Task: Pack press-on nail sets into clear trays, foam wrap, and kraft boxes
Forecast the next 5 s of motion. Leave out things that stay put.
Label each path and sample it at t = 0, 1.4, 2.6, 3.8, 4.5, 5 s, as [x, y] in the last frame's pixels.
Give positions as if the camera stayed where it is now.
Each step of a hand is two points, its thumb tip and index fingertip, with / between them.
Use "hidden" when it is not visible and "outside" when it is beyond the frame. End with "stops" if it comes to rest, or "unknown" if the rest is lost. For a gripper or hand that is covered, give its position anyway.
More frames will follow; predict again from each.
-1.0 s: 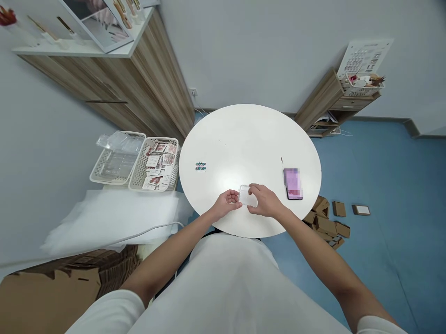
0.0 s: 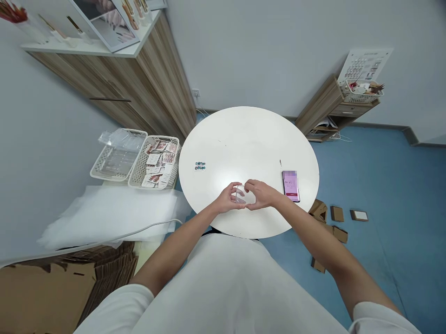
clear plastic hinged case: [242, 194] [241, 193] [241, 187] [239, 178] stops
left hand: [244, 208]/[242, 186] [238, 204]/[239, 189] [233, 197]/[231, 193] [232, 189]/[232, 183] [232, 192]/[233, 185] [212, 186]/[212, 181]
right hand: [249, 207]/[247, 196] [245, 206]/[240, 189] [254, 176]/[254, 171] [245, 190]/[245, 190] [249, 195]/[249, 185] [239, 188]/[239, 182]

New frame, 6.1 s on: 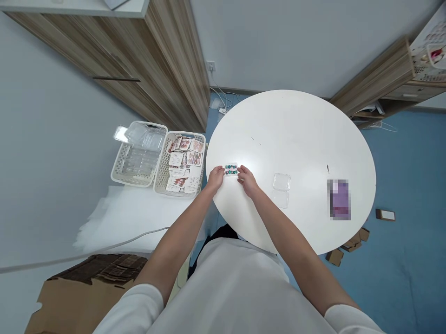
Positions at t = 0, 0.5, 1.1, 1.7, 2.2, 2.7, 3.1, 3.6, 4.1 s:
card of teal press-on nails: [231, 171] [232, 173] [231, 175] [234, 177] [237, 180] [265, 202] [284, 206] [281, 198] [280, 198]
left hand: [223, 172]/[223, 166] [225, 179]/[222, 172] [225, 180]/[224, 175] [226, 180]/[226, 174] [231, 183]/[231, 176] [257, 203]/[258, 197] [276, 216]/[278, 198] [275, 206]/[276, 192] [274, 206]/[275, 191]
right hand: [239, 177]/[240, 166] [239, 179]/[239, 164] [237, 179]/[237, 165] [237, 183]/[238, 171] [240, 189]/[241, 172] [269, 212]/[273, 195] [288, 218]/[291, 201] [285, 208]/[287, 192] [284, 207]/[285, 192]

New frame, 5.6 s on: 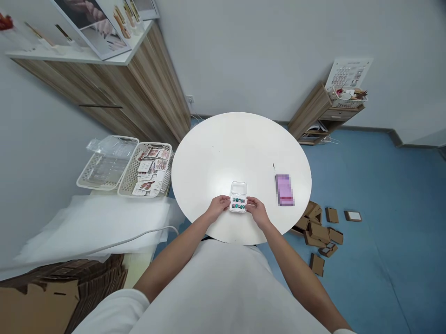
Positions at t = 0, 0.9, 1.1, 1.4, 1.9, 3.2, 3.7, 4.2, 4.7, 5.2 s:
clear plastic hinged case: [238, 198] [241, 200] [241, 202] [241, 203] [239, 202] [240, 199] [232, 195] [207, 188] [197, 180] [197, 178]
card of teal press-on nails: [238, 203] [240, 212] [241, 210] [242, 207] [239, 205] [241, 200] [231, 194] [203, 185] [191, 176] hidden
left hand: [232, 202]/[231, 200] [233, 208]/[234, 204] [233, 205]/[235, 202] [234, 202]/[236, 199] [231, 201]/[233, 199] [233, 202]/[231, 200] [226, 201]/[224, 193] [200, 191]/[199, 186] [189, 183]/[191, 179] [187, 182]/[189, 178]
right hand: [246, 206]/[247, 199] [251, 196]/[249, 191] [252, 199]/[250, 195] [252, 202]/[250, 199] [248, 205]/[248, 195] [245, 203]/[247, 202] [238, 201]/[239, 194] [212, 193]/[211, 187] [202, 185]/[199, 182] [201, 186]/[203, 179]

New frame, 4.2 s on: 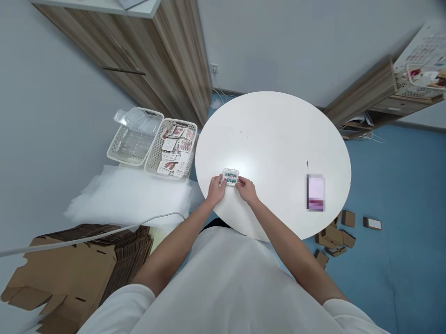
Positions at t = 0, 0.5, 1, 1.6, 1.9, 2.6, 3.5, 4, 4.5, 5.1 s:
clear plastic hinged case: [231, 177] [221, 167] stops
card of teal press-on nails: [231, 177] [221, 167] hidden hidden hidden [219, 165] stops
white foam wrap sheet: hidden hidden hidden hidden [125, 203] [118, 206] [127, 206] [134, 210] [155, 211] [194, 163]
left hand: [224, 180]/[223, 174] [213, 170]/[214, 165] [211, 169]/[212, 164] [202, 181]/[198, 173] [189, 201]/[185, 195] [156, 220]/[148, 219] [145, 220]/[140, 223] [120, 227]/[121, 224] [114, 234]/[103, 226] [173, 203]/[163, 189]
right hand: [237, 185]/[235, 178] [227, 174]/[223, 170] [225, 175]/[227, 167] [231, 189]/[230, 182] [213, 198]/[211, 193] [163, 203]/[160, 191] [137, 204]/[140, 204] [141, 216]/[148, 213] unknown

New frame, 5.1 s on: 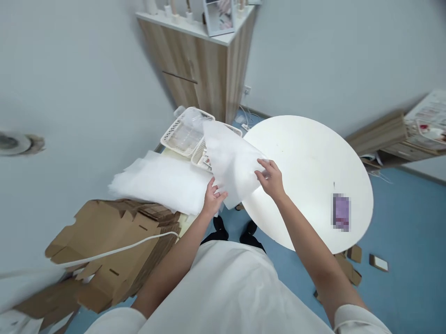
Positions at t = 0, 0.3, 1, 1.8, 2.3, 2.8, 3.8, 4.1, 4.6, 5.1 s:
clear plastic hinged case: [257, 170] [257, 170] [257, 170] [257, 170] [257, 170] [257, 170] [261, 171] [275, 179] [300, 207] [298, 214]
card of teal press-on nails: [257, 170] [257, 170] [257, 170] [257, 170] [257, 170] [257, 170] [269, 177] [274, 180] [299, 207] [296, 214]
white foam wrap sheet: [232, 164] [278, 180] [285, 195] [283, 190] stops
left hand: [227, 193]/[215, 179] [268, 200]/[259, 185] [286, 208]/[278, 192] [282, 215]/[284, 202] [280, 214]/[281, 200] [270, 193]/[265, 182] [251, 166]/[254, 168] [266, 176]/[268, 177] [291, 203]/[290, 203] [289, 217]/[288, 212]
right hand: [258, 172]/[257, 161] [309, 186]/[316, 172] [309, 197]/[308, 189] [302, 221]/[298, 213] [302, 220]/[298, 212] [293, 201]/[290, 194] [269, 178]/[268, 172] [282, 190]/[282, 182] [306, 220]/[304, 208] [301, 227]/[295, 215]

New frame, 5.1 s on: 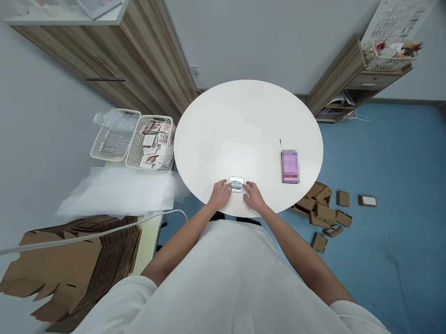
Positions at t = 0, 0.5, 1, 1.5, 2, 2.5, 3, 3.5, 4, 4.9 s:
left hand: [229, 190]/[232, 185] [226, 192]/[232, 188] [221, 195]/[214, 184] [218, 190]/[216, 187] [217, 182]/[212, 180] [222, 187]/[221, 179] [229, 189]/[235, 182] [227, 199]/[232, 191] [230, 183]/[229, 185] [224, 186]/[230, 180]
right hand: [246, 195]/[241, 185] [244, 194]/[240, 189] [248, 201]/[254, 193] [249, 193]/[254, 191] [249, 190]/[251, 186] [241, 195]/[237, 186] [240, 190]/[239, 184] [237, 199]/[237, 193] [241, 185]/[239, 182] [238, 188]/[238, 182]

